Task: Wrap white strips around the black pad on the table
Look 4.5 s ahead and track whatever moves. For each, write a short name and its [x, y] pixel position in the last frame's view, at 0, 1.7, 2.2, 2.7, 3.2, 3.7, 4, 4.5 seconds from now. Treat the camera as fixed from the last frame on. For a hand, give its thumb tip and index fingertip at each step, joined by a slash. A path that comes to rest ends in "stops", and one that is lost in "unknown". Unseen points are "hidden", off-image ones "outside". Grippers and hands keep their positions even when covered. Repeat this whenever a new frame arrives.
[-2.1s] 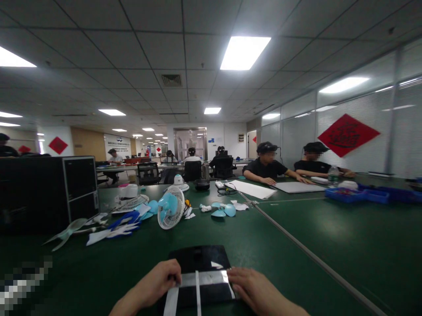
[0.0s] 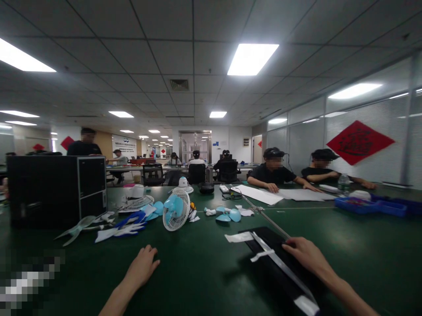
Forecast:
black pad: [280, 266] [319, 282] [319, 282] [319, 282] [317, 282] [330, 271] [283, 272] [210, 286]
white and silver branched strip: [270, 253] [294, 244] [262, 215] [257, 236] stops
left hand: [158, 262]/[158, 256] [158, 261]/[158, 255] [159, 261]/[158, 254] [158, 262]/[159, 255] [159, 262]/[158, 254] [159, 261]/[158, 255] [159, 262]/[158, 253] [167, 257]/[166, 251]
right hand: [284, 243]/[284, 247] [339, 270]/[334, 271] [272, 227]/[271, 228] [266, 239]/[266, 233] [328, 267]/[328, 269] [349, 261]/[351, 270] [291, 252]/[288, 252] [209, 266]/[206, 262]

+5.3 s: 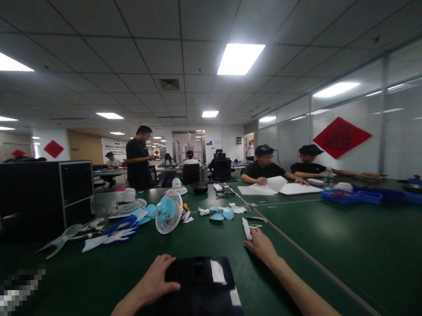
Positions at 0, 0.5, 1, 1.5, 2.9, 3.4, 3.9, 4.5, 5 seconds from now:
white and silver branched strip: [249, 233] [249, 231] [250, 229] [254, 211] [192, 263] [197, 292] stops
left hand: [178, 285]/[176, 259] [177, 286]/[175, 260] [178, 284]/[176, 259] [177, 283]/[176, 258] [174, 264]/[173, 269] [179, 291]/[172, 297] [178, 293]/[174, 298] [181, 296]/[196, 298] [182, 296]/[195, 303]
right hand: [248, 240]/[251, 236] [253, 239]/[254, 241] [256, 237]/[254, 240] [263, 221]/[260, 219] [223, 262]/[222, 263] [233, 288]/[230, 290] [232, 287]/[227, 288] [232, 287]/[227, 284] outside/[192, 312]

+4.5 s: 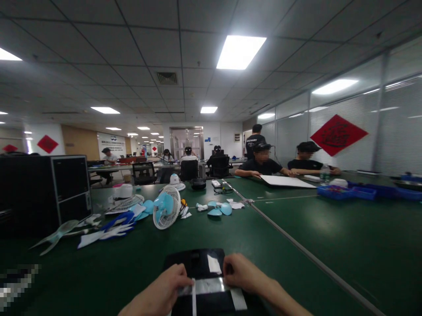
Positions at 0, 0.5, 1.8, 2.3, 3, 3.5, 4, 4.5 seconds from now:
black pad: [198, 279] [199, 276] [198, 277] [198, 278] [196, 280] [196, 280] [273, 257] [288, 265]
white and silver branched strip: [196, 286] [194, 285] [194, 287] [195, 286] [195, 287] [195, 287] [264, 248] [279, 252]
left hand: [179, 290]/[194, 292] [180, 290]/[193, 296] [175, 291]/[185, 296] [168, 293]/[175, 294] [156, 259]/[155, 263] [149, 262]/[149, 262] stops
right hand: [230, 281]/[225, 278] outside/[189, 306] outside/[202, 292] [236, 302]/[220, 289] [219, 273]/[209, 264] [198, 261]/[196, 258] [274, 237]/[274, 242] [296, 244]/[300, 251]

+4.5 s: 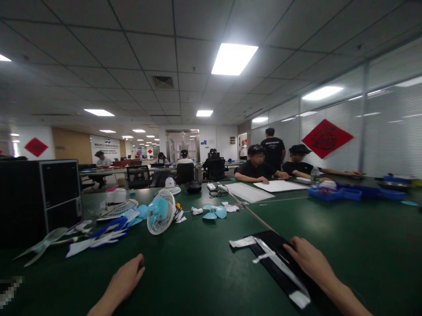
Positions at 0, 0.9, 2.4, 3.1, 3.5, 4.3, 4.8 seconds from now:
black pad: [280, 266] [279, 265] [279, 264] [298, 255] [238, 270] [191, 284] [188, 283]
white and silver branched strip: [271, 254] [269, 249] [237, 229] stops
left hand: [143, 268]/[144, 267] [143, 269]/[144, 266] [143, 269]/[143, 267] [144, 268]/[145, 266] [144, 268]/[144, 266] [168, 279]/[167, 256] [169, 281]/[166, 257]
right hand: [287, 245]/[291, 252] [295, 267]/[289, 267] [284, 244]/[287, 246] [308, 241]/[311, 248] [241, 251]/[240, 250] [215, 238]/[215, 233] [238, 235]/[240, 235]

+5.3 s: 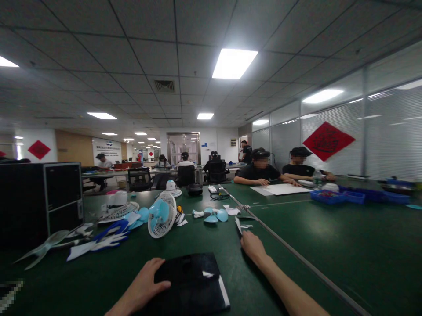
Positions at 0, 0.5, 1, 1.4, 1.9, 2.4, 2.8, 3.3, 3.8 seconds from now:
white and silver branched strip: [240, 229] [248, 212] [220, 215] [193, 248] [186, 270] [185, 291] stops
left hand: [168, 282]/[165, 260] [169, 282]/[165, 260] [159, 255]/[158, 248] [156, 247]/[167, 252] [167, 270]/[164, 280] [165, 298]/[157, 303] [163, 298]/[158, 302] [164, 296]/[172, 290] [164, 300]/[185, 298]
right hand: [244, 238]/[242, 240] [262, 226]/[259, 229] [238, 230]/[237, 234] [222, 258]/[223, 263] [218, 267]/[217, 269] [218, 281]/[216, 283] [218, 283]/[215, 282] [217, 285]/[215, 280] [204, 297]/[196, 297]

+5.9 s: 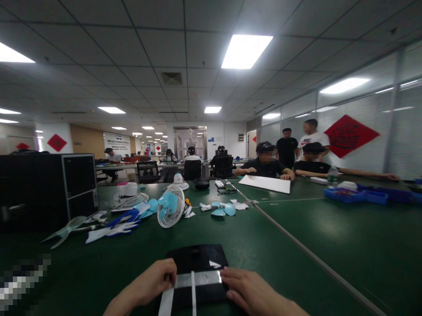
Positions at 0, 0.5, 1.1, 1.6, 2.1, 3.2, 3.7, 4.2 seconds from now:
black pad: [197, 275] [197, 274] [194, 276] [195, 276] [267, 255] [301, 273] stops
white and silver branched strip: [194, 278] [194, 279] [193, 279] [193, 279] [256, 244] [286, 260] [283, 249] [280, 238]
left hand: [168, 286]/[175, 288] [169, 284]/[175, 286] [161, 257]/[161, 261] [147, 260]/[149, 255] stops
right hand: [229, 293]/[216, 282] [231, 293]/[216, 280] [211, 267]/[202, 257] [195, 250]/[194, 242] [267, 233]/[267, 235] [323, 292]/[325, 295] unknown

